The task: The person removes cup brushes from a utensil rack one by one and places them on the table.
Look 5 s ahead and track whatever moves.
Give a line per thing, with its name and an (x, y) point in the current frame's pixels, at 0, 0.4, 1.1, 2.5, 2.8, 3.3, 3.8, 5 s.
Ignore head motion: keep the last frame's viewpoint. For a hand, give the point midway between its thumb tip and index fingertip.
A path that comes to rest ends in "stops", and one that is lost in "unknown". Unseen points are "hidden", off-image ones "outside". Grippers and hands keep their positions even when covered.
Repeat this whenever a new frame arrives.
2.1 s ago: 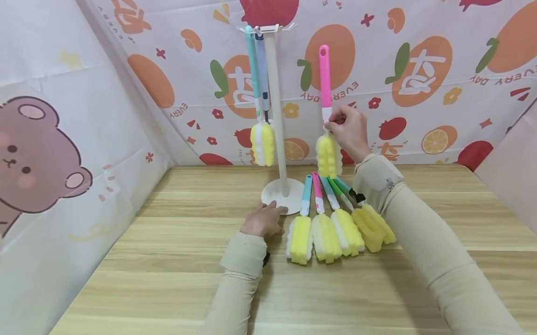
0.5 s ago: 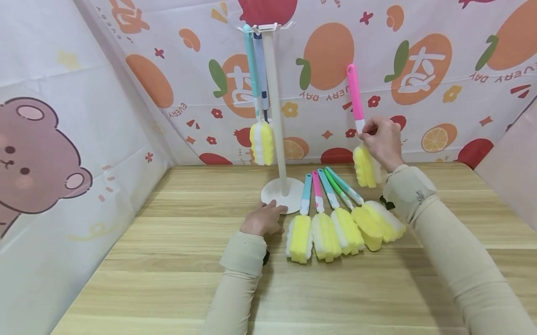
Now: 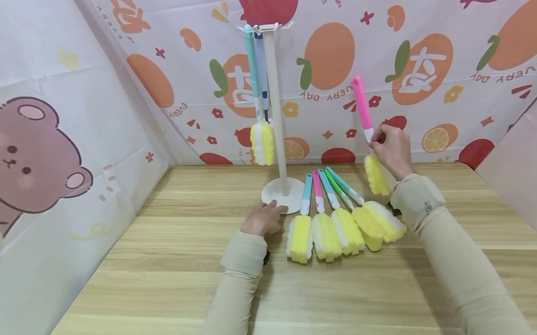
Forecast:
pink-handled yellow sponge brush: (369, 136) (378, 143) (389, 150) (395, 172) (391, 176) (385, 189) hidden (373, 194)
right hand: (359, 140) (367, 147) (382, 156) (384, 179) (382, 184) (376, 195) unknown

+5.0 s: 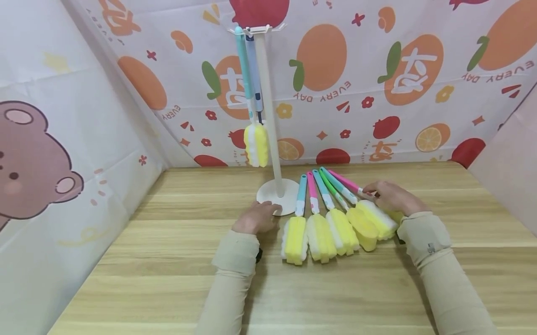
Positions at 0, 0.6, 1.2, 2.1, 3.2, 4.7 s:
right hand: (354, 195) (366, 159) stops

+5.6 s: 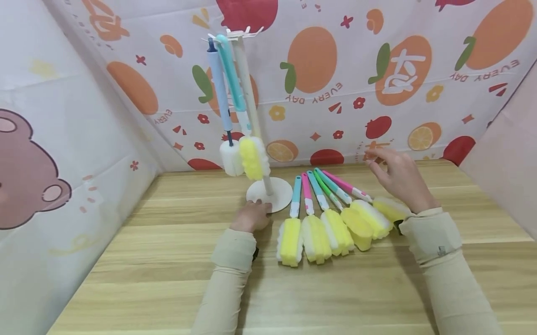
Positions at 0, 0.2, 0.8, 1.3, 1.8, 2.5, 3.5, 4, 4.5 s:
teal-handled yellow sponge brush: (243, 116) (243, 116) (243, 116) (243, 116) (243, 116) (241, 115) (240, 114) (248, 115) (272, 120)
right hand: (353, 158) (348, 149) (318, 134) (291, 120) (262, 118) (232, 119) (226, 119) (235, 123) (259, 125)

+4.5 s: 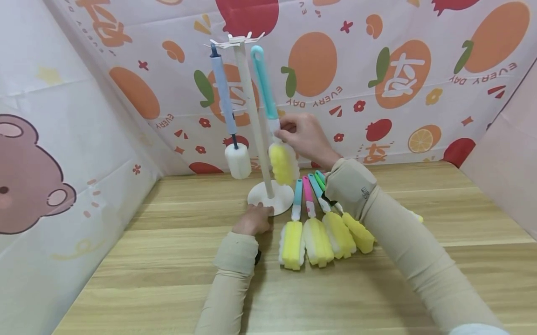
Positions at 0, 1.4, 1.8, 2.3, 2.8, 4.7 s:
teal-handled yellow sponge brush: (274, 124) (327, 132) (337, 140) (345, 149) (354, 161) (362, 186)
right hand: (261, 129) (313, 134) (323, 143) (334, 151) (346, 161) (349, 179)

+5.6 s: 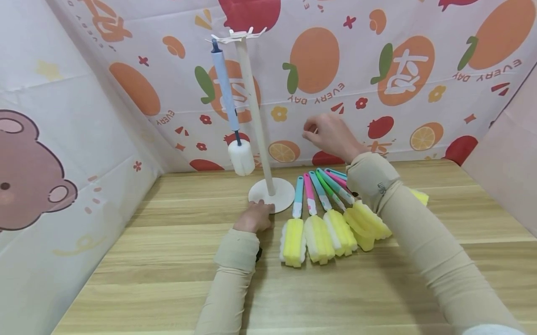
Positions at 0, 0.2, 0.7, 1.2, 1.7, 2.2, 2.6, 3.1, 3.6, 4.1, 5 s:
blue-handled white sponge brush: (232, 108) (232, 108) (232, 108) (232, 108) (232, 108) (230, 108) (227, 110) (222, 109) (225, 120) (244, 123) (292, 122)
right hand: (288, 133) (279, 130) (253, 126) (234, 125) (223, 125) (220, 122) (213, 129) (208, 128) (215, 140) (234, 141) (280, 137)

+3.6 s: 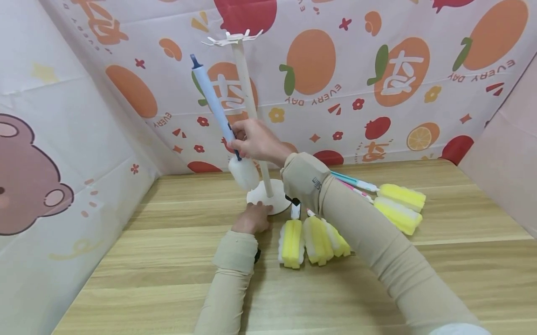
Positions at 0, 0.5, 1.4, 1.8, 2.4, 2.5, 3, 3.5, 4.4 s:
blue-handled white sponge brush: (222, 122) (242, 125) (290, 124) (301, 129) (323, 134) (328, 137) (342, 143) (355, 152) (365, 164)
right hand: (212, 142) (231, 143) (278, 138) (289, 137) (312, 141) (317, 141) (333, 148) (347, 155) (357, 164)

